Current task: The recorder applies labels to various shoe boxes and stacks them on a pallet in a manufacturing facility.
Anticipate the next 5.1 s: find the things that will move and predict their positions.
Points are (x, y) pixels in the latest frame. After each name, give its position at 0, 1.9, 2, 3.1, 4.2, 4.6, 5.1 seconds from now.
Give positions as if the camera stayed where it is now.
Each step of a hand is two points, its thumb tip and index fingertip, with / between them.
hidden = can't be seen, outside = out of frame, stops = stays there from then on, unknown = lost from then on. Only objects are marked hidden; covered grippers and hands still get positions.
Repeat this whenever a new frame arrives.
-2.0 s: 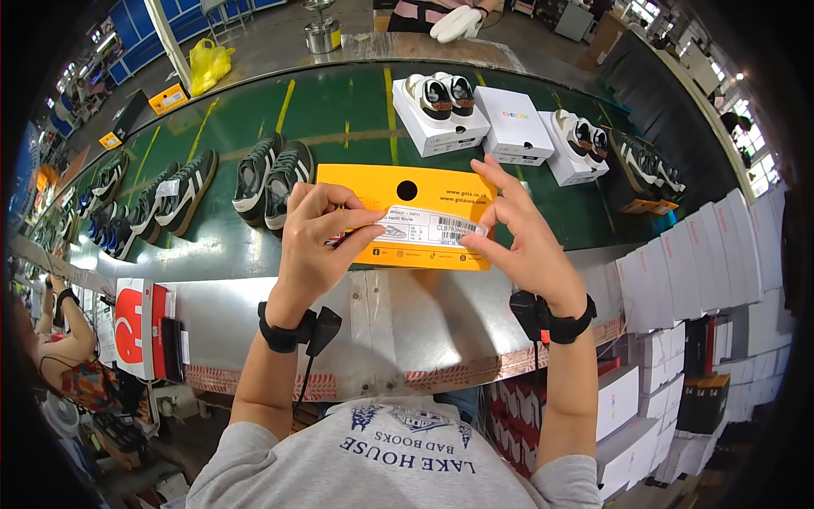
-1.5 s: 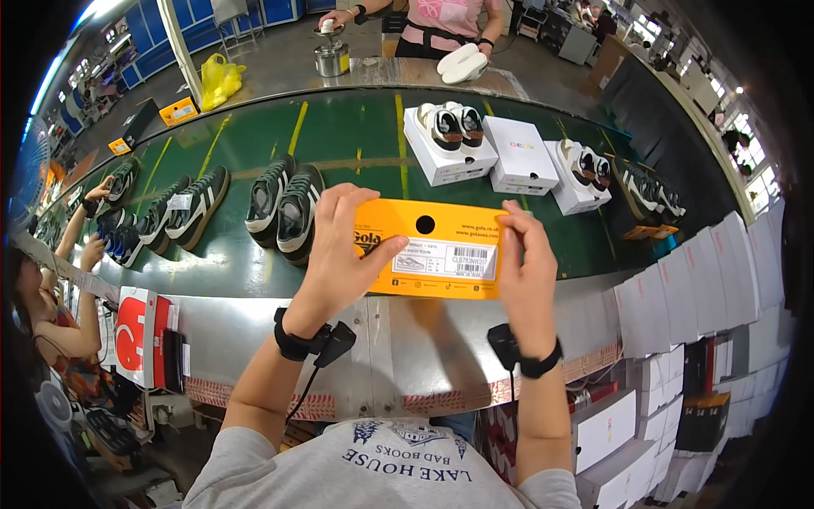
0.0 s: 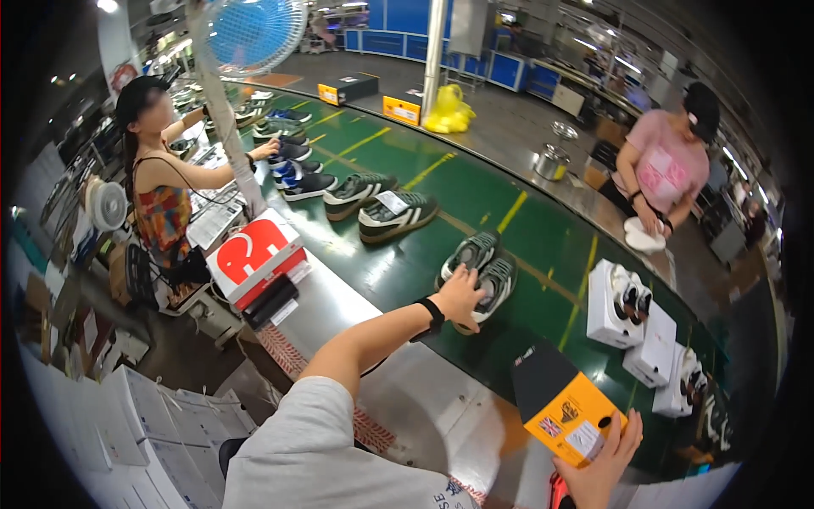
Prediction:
black and orange Gola shoe box: (566, 401) (591, 305) stops
white barcode label: (585, 439) (591, 321) stops
pair of green sneakers: (478, 276) (541, 247) (551, 258) hidden (611, 265) stops
black and orange Gola shoe box: hidden hidden hidden hidden hidden outside (586, 460)
left hand: (473, 329)/(479, 291) (520, 285)/(526, 251) (508, 274)/(521, 256) (515, 388)/(515, 378) outside outside outside/(576, 450)
right hand: (565, 455)/(618, 413) (508, 394)/(516, 379) (521, 443)/(532, 431) unknown

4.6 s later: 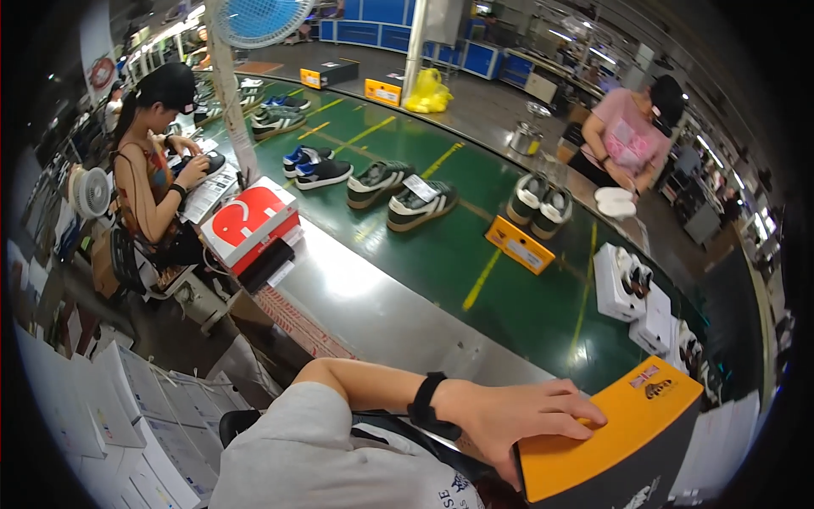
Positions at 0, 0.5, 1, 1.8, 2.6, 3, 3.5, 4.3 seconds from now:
black and orange Gola shoe box: (613, 452) (540, 373) (517, 318) (510, 288) (501, 271) (505, 278) (508, 283) (512, 283)
white barcode label: (421, 188) (421, 188) (421, 188) (456, 179) (504, 269) (513, 288) (518, 298) (522, 299)
left hand: (508, 483)/(583, 440) (465, 413)/(515, 342) (452, 283)/(459, 264) (432, 184)/(430, 180) (471, 254)/(471, 251) (476, 264)/(478, 260) (482, 280)/(489, 274) (485, 283)/(494, 276)
right hand: outside (594, 450)/(579, 444) (557, 387)/(593, 347) (511, 334)/(535, 281) (518, 287)/(533, 289) (538, 305)/(548, 310) (541, 318)/(552, 320) (545, 317)/(558, 323)

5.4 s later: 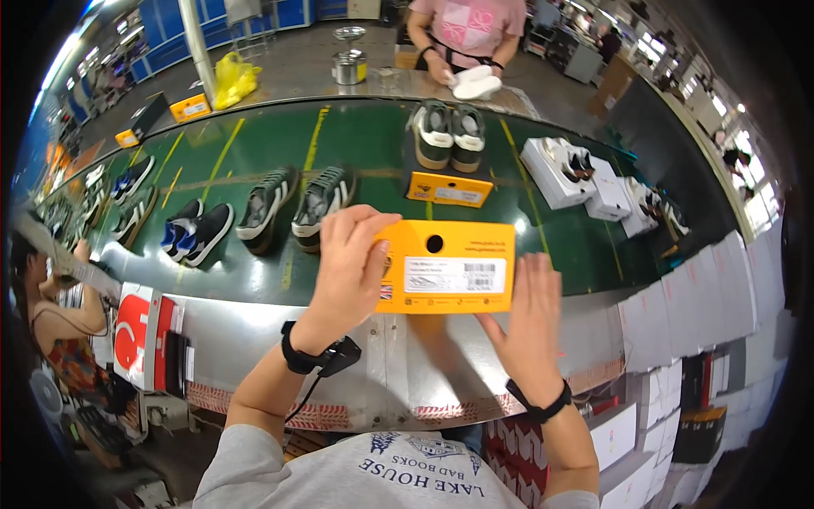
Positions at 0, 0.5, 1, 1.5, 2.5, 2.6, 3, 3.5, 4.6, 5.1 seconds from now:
black and orange Gola shoe box: (439, 266) (431, 289) (440, 293) (366, 232) (380, 192) (372, 195) (379, 202) stops
white barcode label: (454, 275) (455, 313) (472, 321) (375, 268) (384, 206) (380, 209) (389, 214) stops
pair of green sneakers: (296, 207) (300, 208) (297, 213) (271, 163) (376, 154) stops
white GEOX shoe box: hidden hidden hidden hidden (602, 443) (602, 443) (593, 445) (593, 444) (393, 306) (350, 310)
left hand: (380, 245)/(393, 219) (324, 247)/(310, 224) (306, 264)/(297, 236) (263, 145)/(272, 158) (315, 193)/(294, 164) (314, 192)/(300, 170) (312, 218)/(304, 202) (319, 274)/(318, 259) (246, 264)/(244, 258) (224, 230)/(219, 227)
right hand: (479, 317)/(521, 258) (465, 344)/(451, 280) (479, 352)/(467, 291) (401, 301)/(383, 250) (553, 400)/(558, 395) (562, 426)/(571, 422) (565, 463)/(569, 465) (550, 464)/(562, 463) (469, 335)/(490, 299) (409, 320)/(408, 281)

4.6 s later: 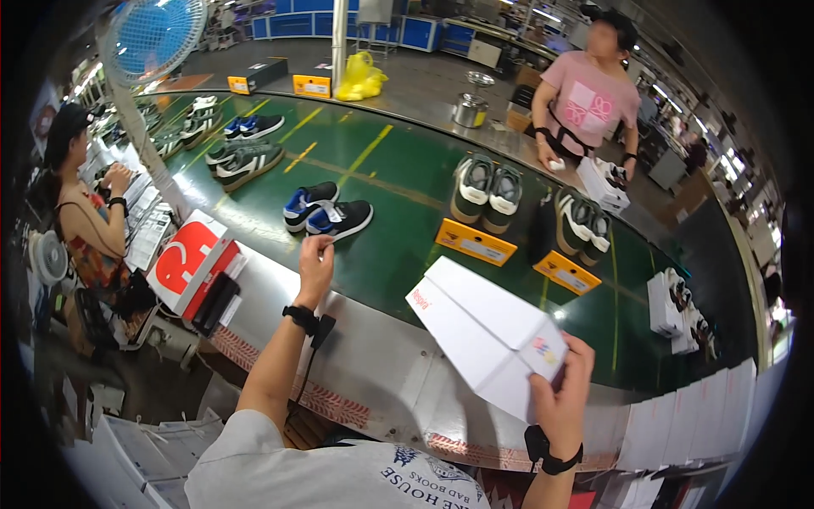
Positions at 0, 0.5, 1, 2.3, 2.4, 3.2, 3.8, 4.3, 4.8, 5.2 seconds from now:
white GEOX shoe box: (486, 333) (455, 325) (440, 308) (463, 297) (462, 298) (477, 300) (487, 301) (489, 289) (494, 302) (482, 307)
black and white Respira label: (333, 214) (325, 207) (449, 301) (458, 321) (458, 321) (470, 325) (476, 322) (464, 304) (496, 321) (496, 332)
pair of black and blue sneakers: (327, 213) (327, 213) (327, 213) (327, 213) (327, 213) (327, 213) (327, 213) (327, 213) (327, 213) (368, 237)
left hand: (330, 246)/(329, 240) (314, 205)/(309, 201) (402, 277)/(400, 266) (411, 302)/(413, 295) (413, 304)/(415, 298) (423, 312)/(425, 303) (432, 308)/(432, 291) (487, 358)/(514, 326) (356, 277)/(361, 238) (361, 264)/(368, 244)
right hand: (528, 379)/(556, 354) (483, 351)/(499, 318) (470, 328)/(472, 300) (486, 343)/(502, 347) (487, 342)/(504, 347) (497, 342)/(513, 345) (512, 317)/(528, 301) (532, 307)/(530, 283) (507, 345)/(538, 301) (505, 360)/(529, 302)

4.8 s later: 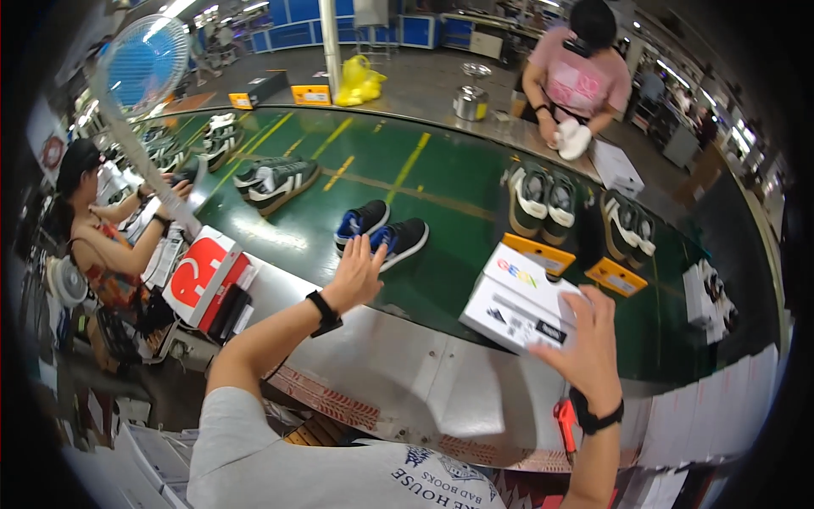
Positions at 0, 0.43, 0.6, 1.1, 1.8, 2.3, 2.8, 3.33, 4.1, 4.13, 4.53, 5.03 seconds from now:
white GEOX shoe box: (521, 303) (510, 309) (511, 305) (439, 234) (454, 203) (458, 200) (475, 203) (530, 240) stops
black and white Respira label: (524, 323) (536, 337) (534, 333) (436, 273) (579, 282) stops
pair of black and blue sneakers: (382, 235) (384, 242) (385, 240) (328, 174) (459, 193) (543, 200) stops
left hand: (379, 285)/(382, 245) (385, 272)/(391, 251) (392, 280)/(393, 258) (345, 199)/(331, 191) (460, 230)/(459, 206) (444, 249)/(427, 204) (430, 234)/(422, 207) (499, 337)/(492, 316) (494, 294)/(478, 290) (494, 294)/(480, 289) (480, 316)/(476, 300) (460, 505)/(551, 447)
right hand: (537, 349)/(568, 299) (535, 365)/(559, 301) (538, 361)/(558, 295) (457, 298)/(460, 252) (472, 296)/(474, 269) (494, 432)/(515, 414) (486, 446)/(504, 436) unknown

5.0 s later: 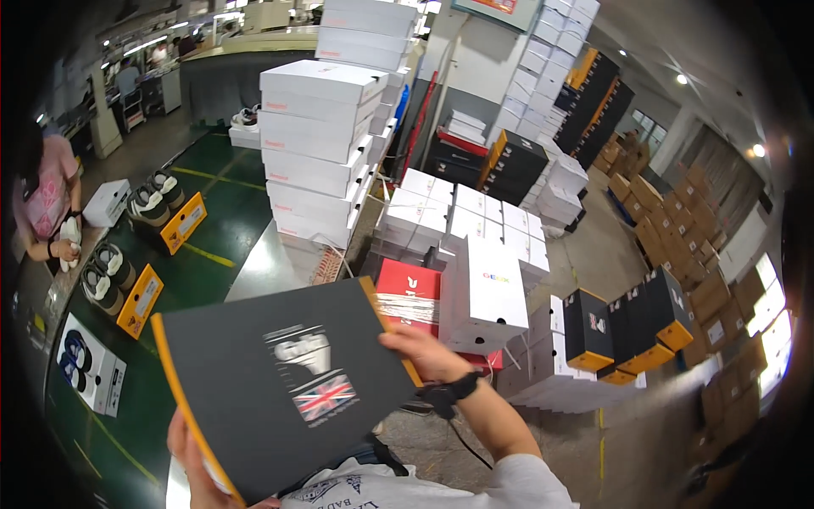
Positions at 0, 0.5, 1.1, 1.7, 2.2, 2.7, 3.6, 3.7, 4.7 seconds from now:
black and orange Gola shoe box: (286, 382) (224, 422) (199, 420) (193, 407) (191, 410) (191, 432) (192, 416) (192, 416) (125, 418)
white barcode label: hidden hidden hidden hidden hidden hidden (95, 472) (95, 471) (89, 427)
left hand: (266, 495)/(191, 420) (240, 502)/(174, 462) (199, 499)/(142, 458) (155, 488)/(110, 435) (137, 457)/(125, 434) (129, 448)/(126, 435) unknown
right hand: (386, 336)/(376, 339) (298, 367)/(294, 369) (260, 372)/(265, 382) (243, 363)/(245, 374) (235, 389)/(250, 396) (249, 422)/(216, 416) (276, 435)/(244, 419) (276, 435)/(245, 419) (141, 419)/(103, 383)

